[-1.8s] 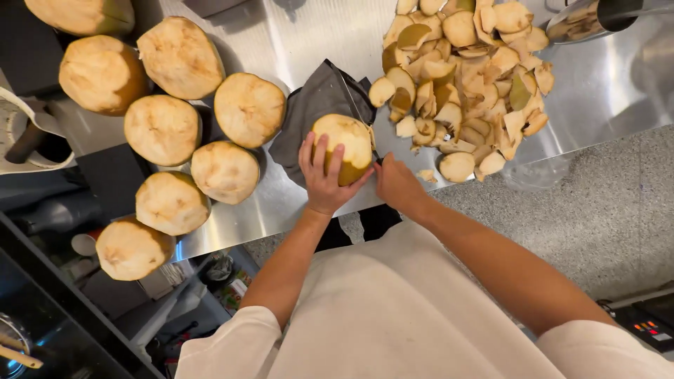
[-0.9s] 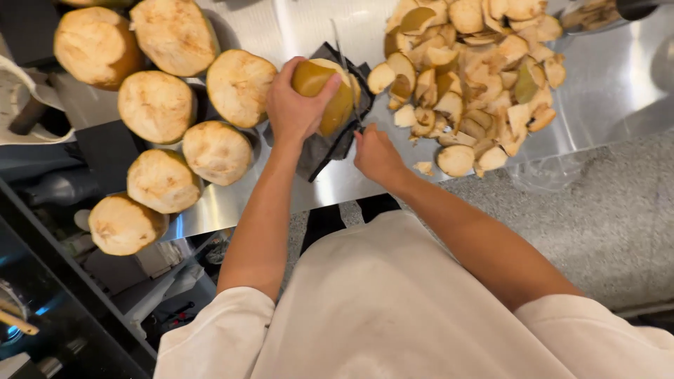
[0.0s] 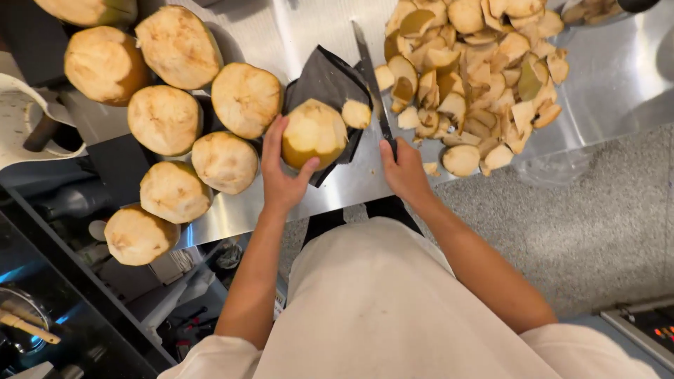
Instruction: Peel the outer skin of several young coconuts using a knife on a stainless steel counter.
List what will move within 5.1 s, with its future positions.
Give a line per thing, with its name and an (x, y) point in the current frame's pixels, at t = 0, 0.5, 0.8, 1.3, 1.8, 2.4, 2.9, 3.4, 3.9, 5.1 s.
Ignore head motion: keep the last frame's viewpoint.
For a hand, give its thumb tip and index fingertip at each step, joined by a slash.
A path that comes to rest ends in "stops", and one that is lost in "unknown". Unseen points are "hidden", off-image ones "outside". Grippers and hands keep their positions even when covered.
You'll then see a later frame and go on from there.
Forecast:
partly peeled green coconut: (314, 135) (300, 148) (320, 134) (345, 129) (349, 128) (343, 134) (325, 150) (321, 135) stops
long black-handled knife: (374, 89) (326, 79) (376, 77) (440, 70) (495, 85) (575, 68) (378, 99) (374, 107) (349, 121) (362, 134)
small green-skinned husk slice: (356, 114) (332, 120) (369, 139) (396, 130) (410, 156) (473, 127) hidden hidden hidden hidden
left hand: (317, 154)/(284, 119) (300, 174)/(263, 144) (288, 140)/(287, 119) (346, 140)/(330, 118) (332, 136)/(333, 116) (307, 140)/(330, 118) (326, 163)/(310, 130) (323, 137)/(286, 111) (316, 121)/(295, 109) (317, 119)/(297, 104)
right hand: (382, 143)/(390, 155) (335, 124)/(330, 124) (376, 121)/(362, 120) (390, 142)/(412, 145) (413, 166)/(440, 165) (486, 132)/(502, 143) (366, 147)/(359, 142) (377, 167)/(376, 176) (367, 172)/(373, 183) (370, 185)/(377, 198)

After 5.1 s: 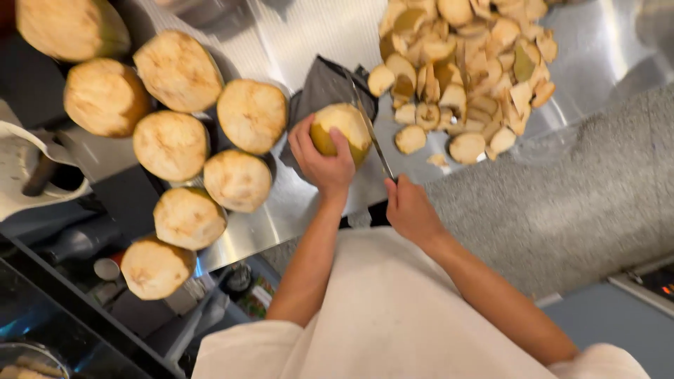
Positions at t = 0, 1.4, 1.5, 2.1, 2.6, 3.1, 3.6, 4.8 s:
partly peeled green coconut: (340, 135) (348, 135) (348, 137) (356, 139) (338, 127) (354, 127) (332, 130) (347, 134)
long black-handled knife: (372, 134) (368, 124) (372, 132) (383, 136) (362, 113) (375, 128) (353, 112) (351, 97)
left hand: (331, 124)/(310, 112) (340, 134)/(316, 122) (338, 131)/(317, 121) (356, 138)/(328, 125) (328, 108)/(308, 105) (367, 135)/(343, 119) (320, 125)/(298, 117) (356, 136)/(330, 124)
right hand: (387, 181)/(395, 193) (383, 166)/(396, 175) (384, 172)/(395, 180) (389, 175)/(392, 191) (376, 160)/(383, 174) (378, 161)/(385, 176) (368, 158)/(379, 155) (372, 153)/(379, 159)

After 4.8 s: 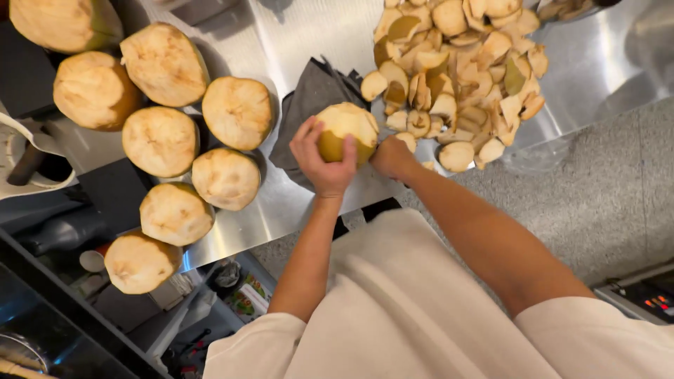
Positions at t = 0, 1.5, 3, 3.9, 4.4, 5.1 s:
partly peeled green coconut: (345, 135) (314, 150) (335, 133) (334, 134) (337, 132) (342, 128)
long black-handled knife: (352, 95) (365, 120) (366, 118) (365, 140) (365, 117) (365, 107)
left hand: (355, 136)/(328, 123) (292, 164)/(278, 149) (328, 120)/(294, 113) (330, 125)/(306, 108) (344, 131)/(311, 112) (359, 133)/(325, 114)
right hand: (371, 153)/(378, 159) (362, 145)/(375, 158) (376, 155)/(384, 166) (373, 174)/(382, 183) (374, 168)/(383, 170) (375, 163)/(388, 162)

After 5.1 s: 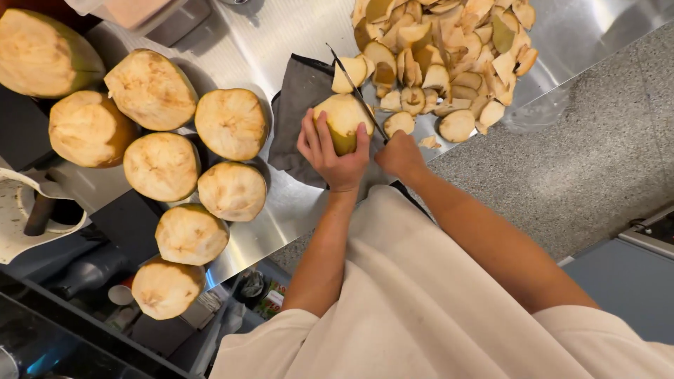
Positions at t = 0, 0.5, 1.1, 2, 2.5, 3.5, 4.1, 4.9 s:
partly peeled green coconut: (342, 123) (335, 124) (324, 108) (315, 146) (317, 157) (343, 137) (336, 133) (352, 122)
long black-handled knife: (360, 100) (354, 108) (332, 81) (373, 68) (398, 93) (477, 83) (530, 72) (475, 58)
broad green-skinned husk slice: (349, 74) (349, 74) (349, 74) (379, 46) hidden hidden (468, 47) (417, 21)
left hand: (361, 125)/(324, 112) (343, 117)/(311, 108) (320, 100)/(296, 98) (296, 158)/(278, 135) (307, 172)/(275, 143) (351, 129)/(325, 96) (473, 44)/(475, 37) (394, 133)/(351, 102)
right hand: (380, 155)/(393, 151) (371, 148)/(386, 135) (363, 139)/(374, 125) (355, 108)/(350, 121) (398, 108)/(386, 130) (487, 98)/(461, 128) (542, 106)/(524, 149) (475, 119)/(483, 130)

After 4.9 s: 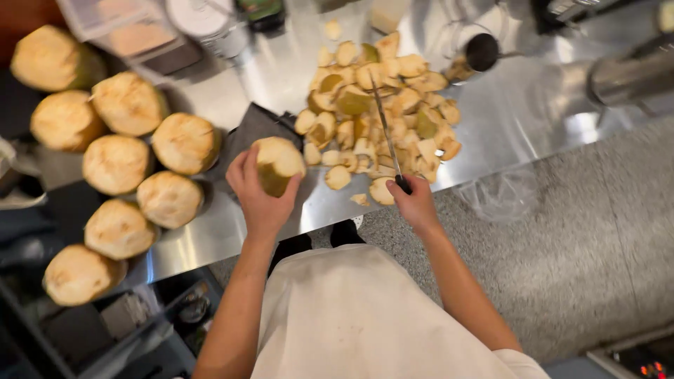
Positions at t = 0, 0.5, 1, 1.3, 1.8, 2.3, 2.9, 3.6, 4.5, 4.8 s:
partly peeled green coconut: (277, 165) (273, 170) (261, 177) (260, 178) (264, 176) (270, 191) (257, 176) stops
long black-handled knife: (388, 135) (290, 117) (268, 164) (268, 164) (278, 152) (317, 152) (292, 118) (267, 152) stops
left hand: (301, 177)/(264, 146) (286, 186)/(240, 156) (276, 197)/(225, 159) (273, 198)/(223, 163) (279, 197)/(230, 162) (284, 209)/(237, 177) (273, 194)/(217, 165) (279, 188)/(220, 161) (275, 195)/(227, 166) (272, 190)/(224, 161)
right hand: (388, 182)/(395, 192) (297, 159)/(297, 164) (297, 198)/(307, 204) (299, 192)/(312, 196) (308, 187)/(320, 190) (313, 184)/(323, 191) (293, 156)/(295, 168) (299, 186)/(309, 189) (300, 192)/(313, 193) (299, 191)/(311, 194)

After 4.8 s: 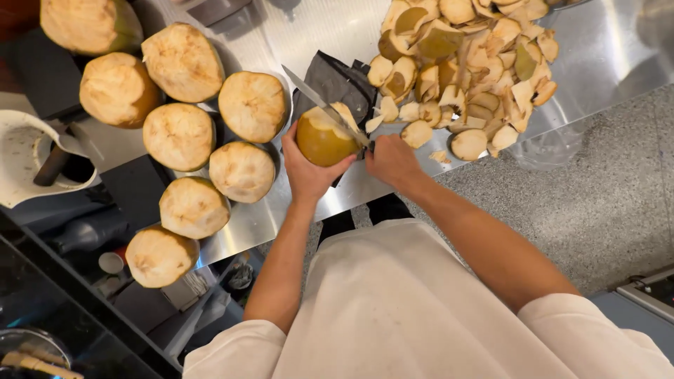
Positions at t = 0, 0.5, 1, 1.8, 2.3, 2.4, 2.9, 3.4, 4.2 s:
partly peeled green coconut: (326, 134) (329, 141) (338, 136) (342, 133) (351, 137) (354, 137) (332, 138) (337, 148) (326, 151)
long black-handled knife: (331, 112) (324, 101) (389, 73) (344, 117) (380, 84) (388, 67) (367, 131) (333, 137) (365, 109)
left hand: (350, 155)/(295, 123) (350, 159)/(295, 130) (363, 158)/(304, 128) (359, 157)/(312, 115) (369, 163)/(321, 117) (370, 164)/(322, 118) (356, 164)/(310, 123) (364, 168)/(303, 135) (353, 171)/(290, 140)
right hand: (369, 153)/(380, 156) (367, 129)/(372, 128) (375, 126)/(381, 145) (382, 146)/(389, 149) (393, 116)/(399, 123) (392, 122)/(399, 134) (385, 157)/(391, 165) (377, 165)/(389, 170) (391, 139)/(400, 143)

